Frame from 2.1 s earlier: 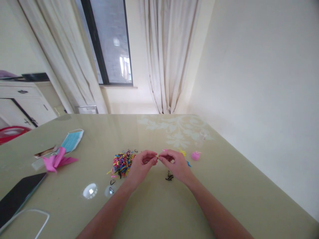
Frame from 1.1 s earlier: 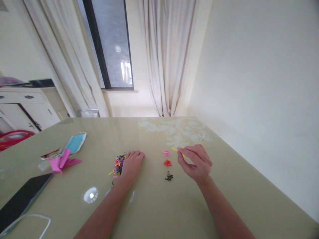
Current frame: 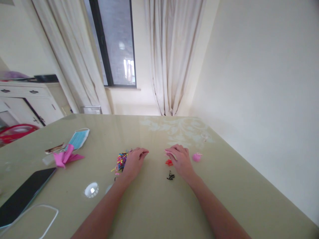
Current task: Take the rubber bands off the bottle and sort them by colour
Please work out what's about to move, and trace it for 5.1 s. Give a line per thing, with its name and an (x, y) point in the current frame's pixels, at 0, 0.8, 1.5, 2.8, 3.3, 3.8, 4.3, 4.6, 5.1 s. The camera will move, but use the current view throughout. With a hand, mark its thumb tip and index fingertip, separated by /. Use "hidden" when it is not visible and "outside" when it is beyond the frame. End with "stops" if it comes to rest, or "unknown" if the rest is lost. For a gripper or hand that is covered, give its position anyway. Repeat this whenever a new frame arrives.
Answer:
red rubber band: hidden (167, 153) (171, 161) hidden hidden hidden hidden hidden hidden
red rubber band: hidden hidden hidden (173, 150) (168, 162) hidden hidden hidden hidden
yellow rubber band: hidden hidden hidden hidden hidden (159, 159) (173, 149) (182, 147) (183, 153)
left hand: (147, 153)/(150, 154) (150, 156)/(151, 154) (144, 152)/(145, 153) (143, 157)/(143, 158) (145, 150)/(146, 151) (160, 159)/(159, 156) (148, 157)/(150, 156) (142, 157)/(142, 159) (143, 152)/(145, 154)
right hand: (168, 152)/(165, 152) (169, 151)/(168, 152) (171, 157)/(171, 159) (176, 149)/(176, 151) (171, 161)/(168, 161) (160, 159)/(161, 160) (174, 151)/(174, 152) (183, 147)/(183, 148) (186, 151)/(184, 153)

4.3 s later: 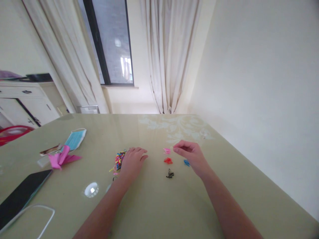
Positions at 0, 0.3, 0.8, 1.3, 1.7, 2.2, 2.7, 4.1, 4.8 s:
yellow rubber band: (172, 147) (181, 145) (182, 150) hidden hidden hidden hidden hidden hidden
yellow rubber band: hidden hidden hidden (158, 157) (173, 147) (180, 144) (182, 151) hidden hidden
black rubber band: hidden hidden hidden hidden hidden hidden (150, 151) (174, 150) (170, 166)
left hand: (147, 155)/(148, 154) (141, 156)/(141, 157) (142, 151)/(143, 152) (158, 157)/(158, 156) (146, 156)/(148, 154) (142, 155)/(142, 155) (149, 152)/(152, 151) (138, 155)/(139, 156) (140, 148)/(140, 149)
right hand: (172, 149)/(173, 150) (182, 145)/(181, 146) (185, 149)/(183, 151) (158, 158)/(159, 158) (175, 146)/(174, 149) (182, 144)/(181, 146) (186, 148)/(186, 152) (177, 149)/(178, 152) (172, 162)/(174, 165)

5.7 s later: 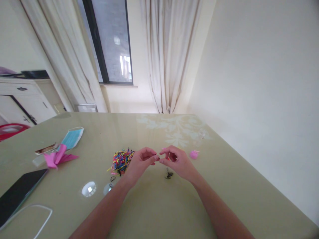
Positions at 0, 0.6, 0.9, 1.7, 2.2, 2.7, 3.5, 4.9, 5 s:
black rubber band: (159, 157) (176, 149) (170, 164) hidden hidden hidden hidden hidden hidden
black rubber band: hidden hidden hidden (157, 154) (161, 159) (163, 161) (169, 169) hidden hidden
left hand: (160, 156)/(157, 156) (137, 155)/(138, 154) (136, 154)/(137, 156) (155, 153)/(155, 153) (160, 157)/(160, 158) (162, 158)/(161, 159) (139, 153)/(141, 155) (145, 154)/(146, 151) (139, 155)/(139, 153)
right hand: (160, 159)/(161, 156) (177, 150)/(179, 151) (172, 164)/(174, 165) (163, 161)/(164, 159) (162, 160)/(162, 161) (163, 160)/(165, 163) (171, 168)/(173, 171) (177, 148)/(177, 148) (183, 146)/(183, 145)

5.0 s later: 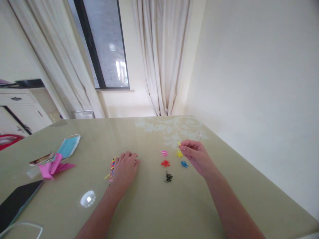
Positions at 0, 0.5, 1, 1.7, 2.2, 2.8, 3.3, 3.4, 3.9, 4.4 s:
red rubber band: hidden hidden (147, 154) (176, 147) (187, 142) (166, 161) hidden hidden hidden hidden
red rubber band: hidden hidden hidden hidden hidden (149, 153) (158, 159) (158, 160) (170, 148) (168, 150)
left hand: (137, 160)/(138, 157) (134, 157)/(134, 159) (147, 154)/(146, 154) (148, 156)/(148, 156) (133, 157)/(135, 159) (148, 153)/(149, 152) (158, 160)/(157, 160) (158, 159)/(157, 160) (137, 158)/(135, 154) (134, 158)/(135, 159)
right hand: (180, 147)/(180, 147) (181, 148)/(180, 149) (174, 150)/(172, 150) (174, 148)/(175, 152) (187, 142)/(188, 148) (166, 160)/(165, 161) (159, 159)/(159, 159) (159, 160)/(159, 160) (173, 150)/(173, 151) (171, 151)/(171, 153)

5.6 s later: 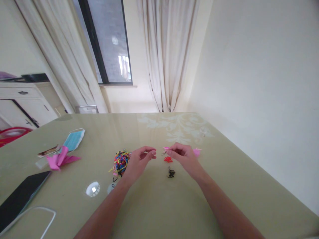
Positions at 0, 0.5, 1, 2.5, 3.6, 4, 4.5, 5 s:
black rubber band: (165, 152) (177, 146) (169, 167) hidden hidden hidden hidden hidden
blue rubber band: hidden hidden hidden (161, 156) (186, 157) (186, 160) hidden hidden
black rubber band: hidden hidden hidden hidden hidden (151, 153) (162, 159) (174, 152)
left hand: (154, 152)/(155, 152) (137, 154)/(137, 155) (137, 153)/(138, 154) (160, 154)/(159, 154) (140, 155)/(141, 157) (152, 151)/(150, 151) (162, 157)/(161, 156) (140, 156)/(140, 157)
right hand: (167, 151)/(167, 154) (182, 144)/(182, 148) (172, 166)/(172, 169) (162, 156)/(161, 158) (187, 156)/(189, 160) (186, 157)/(189, 160) (162, 157)/(164, 161) (176, 149)/(176, 154)

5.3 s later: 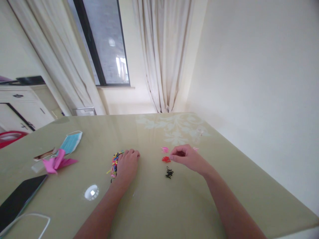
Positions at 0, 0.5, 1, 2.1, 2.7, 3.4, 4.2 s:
black rubber band: (170, 160) (168, 169) hidden hidden hidden hidden hidden
pink rubber band: hidden (153, 156) (160, 160) (169, 148) (168, 150) hidden hidden
left hand: (138, 156)/(139, 158) (154, 153)/(153, 153) (160, 157)/(159, 158) (138, 157)/(141, 156) (139, 153)/(142, 153) (154, 156)/(152, 152) (157, 157)/(155, 153)
right hand: (170, 157)/(172, 162) (169, 168)/(172, 170) (161, 160)/(162, 164) (171, 148)/(172, 154) (169, 148)/(170, 152) (158, 154)/(158, 156) (160, 156)/(161, 158)

